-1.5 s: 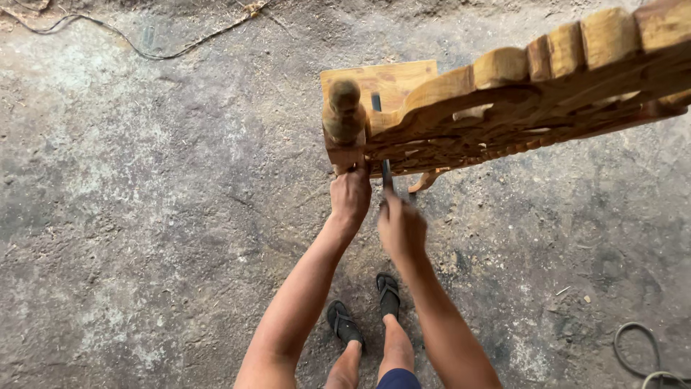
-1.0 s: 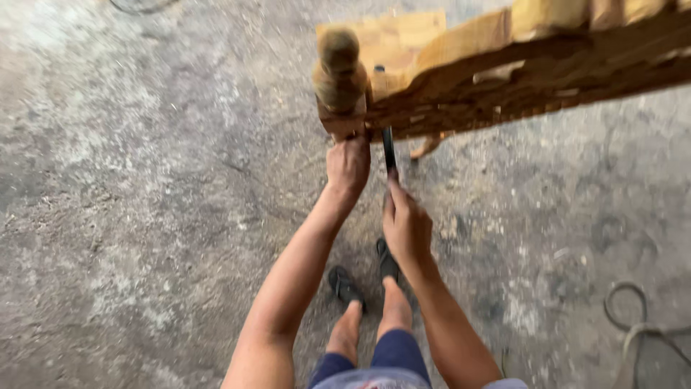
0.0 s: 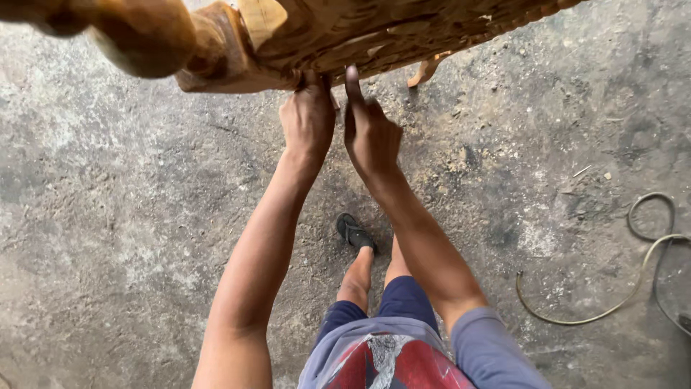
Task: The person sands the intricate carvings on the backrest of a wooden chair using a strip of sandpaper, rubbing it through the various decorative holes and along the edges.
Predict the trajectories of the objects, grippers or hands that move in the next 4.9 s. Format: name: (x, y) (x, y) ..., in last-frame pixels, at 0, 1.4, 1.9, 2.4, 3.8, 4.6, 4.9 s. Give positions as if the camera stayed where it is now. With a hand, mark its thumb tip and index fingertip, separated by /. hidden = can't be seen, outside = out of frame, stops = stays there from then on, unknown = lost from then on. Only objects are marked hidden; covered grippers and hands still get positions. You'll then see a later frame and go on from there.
long dark sanding stick: (352, 95) (391, 188) (368, 141) (359, 119) (351, 121) (373, 152) (363, 143)
left hand: (324, 80)/(315, 77) (321, 78)/(314, 76) (313, 77)/(300, 73) (317, 71)/(303, 69) (316, 78)/(310, 80) (317, 66)/(308, 66) (312, 64)/(301, 65)
right hand: (354, 119)/(358, 87) (404, 244)/(408, 220) (375, 181)/(384, 159) (352, 129)/(358, 110) (345, 115)/(345, 95) (376, 160)/(370, 133) (367, 158)/(363, 135)

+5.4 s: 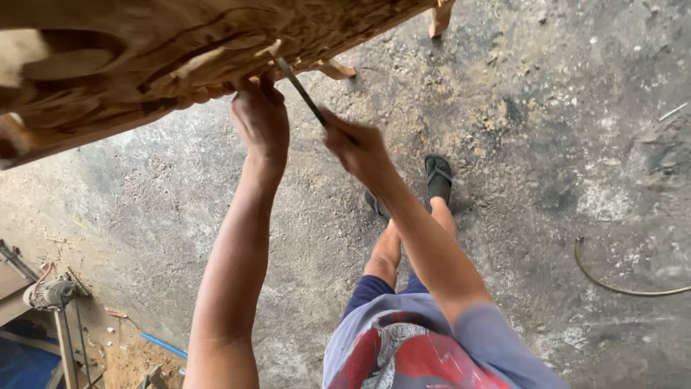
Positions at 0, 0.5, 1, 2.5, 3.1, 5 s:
long dark sanding stick: (323, 120) (307, 118) (321, 143) (314, 106) (332, 155) (276, 142)
left hand: (263, 69)/(257, 75) (267, 69)/(259, 76) (274, 72)/(258, 71) (275, 71)/(260, 72) (283, 73)/(274, 70) (273, 153)/(281, 119)
right hand: (327, 133)/(321, 111) (314, 130)/(306, 110) (326, 159)/(322, 137) (313, 98)/(308, 71) (329, 145)/(318, 125) unknown

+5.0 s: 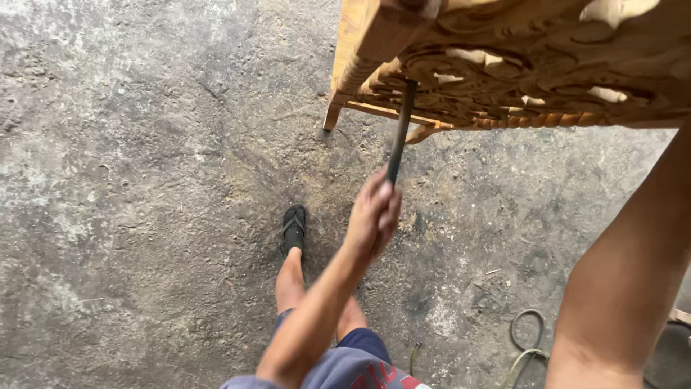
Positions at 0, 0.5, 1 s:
long dark sanding stick: (394, 164) (391, 160) (398, 140)
left hand: (396, 172)/(406, 149) (395, 164)/(398, 142) (399, 155)/(398, 136)

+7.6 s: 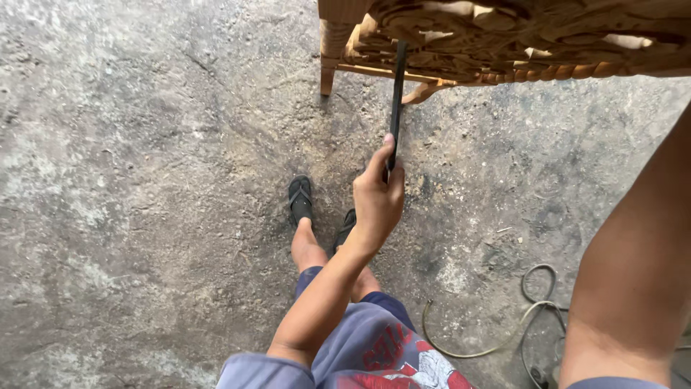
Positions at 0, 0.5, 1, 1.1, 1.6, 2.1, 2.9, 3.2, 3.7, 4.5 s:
long dark sanding stick: (394, 132) (327, 218) (463, 213) (484, 213) (425, 240) (435, 202) (431, 174) (435, 166) (438, 147) (436, 165)
left hand: (402, 141)/(394, 121) (333, 255)/(325, 238) (425, 282)/(429, 253) (438, 288)/(437, 245) (434, 187)/(431, 191) (412, 135)/(395, 99) (395, 85)/(385, 68) (398, 87)/(389, 73) (405, 79)/(383, 63) (405, 77)/(382, 49)

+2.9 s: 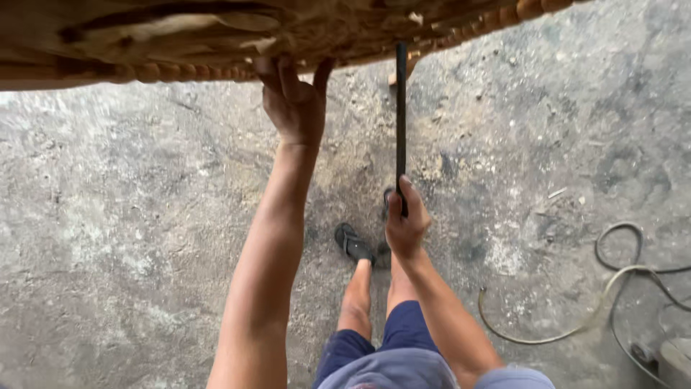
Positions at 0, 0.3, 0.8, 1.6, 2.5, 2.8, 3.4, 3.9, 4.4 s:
long dark sanding stick: (401, 138) (405, 128) (391, 108) (401, 127) (396, 82) (403, 93) (429, 134) (410, 75) (402, 110)
left hand: (328, 51)/(296, 40) (332, 53)/(294, 46) (332, 42)/(277, 39) (333, 39)/(282, 21) (331, 36)/(276, 28) (332, 33)/(277, 31) (334, 32)/(283, 33) (335, 42)/(286, 35) (338, 30)/(285, 28)
right hand: (396, 185)/(405, 170) (397, 186)/(405, 172) (389, 128)/(381, 113) (394, 147)/(402, 123) (399, 91)/(396, 66) (412, 99)/(395, 78) (442, 137)/(429, 111) (430, 83)/(421, 57) (398, 121)/(404, 101)

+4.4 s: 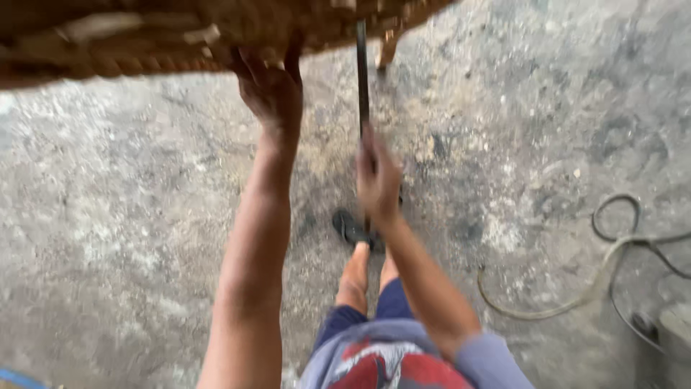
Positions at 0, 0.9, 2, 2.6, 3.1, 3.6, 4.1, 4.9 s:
long dark sanding stick: (364, 121) (353, 121) (371, 147) (365, 79) (370, 108) (342, 116) (335, 152) (338, 112)
left hand: (301, 50)/(245, 55) (294, 55)/(237, 68) (307, 54)/(246, 51) (309, 47)/(251, 52) (336, 125)/(302, 95) (351, 166)/(345, 139) (345, 173)/(335, 152) (351, 133)/(342, 103)
right hand: (361, 132)/(365, 113) (362, 121)/(351, 103) (371, 157)/(372, 131) (362, 88)/(358, 76) (365, 114)/(368, 101) (356, 118)/(384, 78) (406, 12)/outside (411, 11)/outside

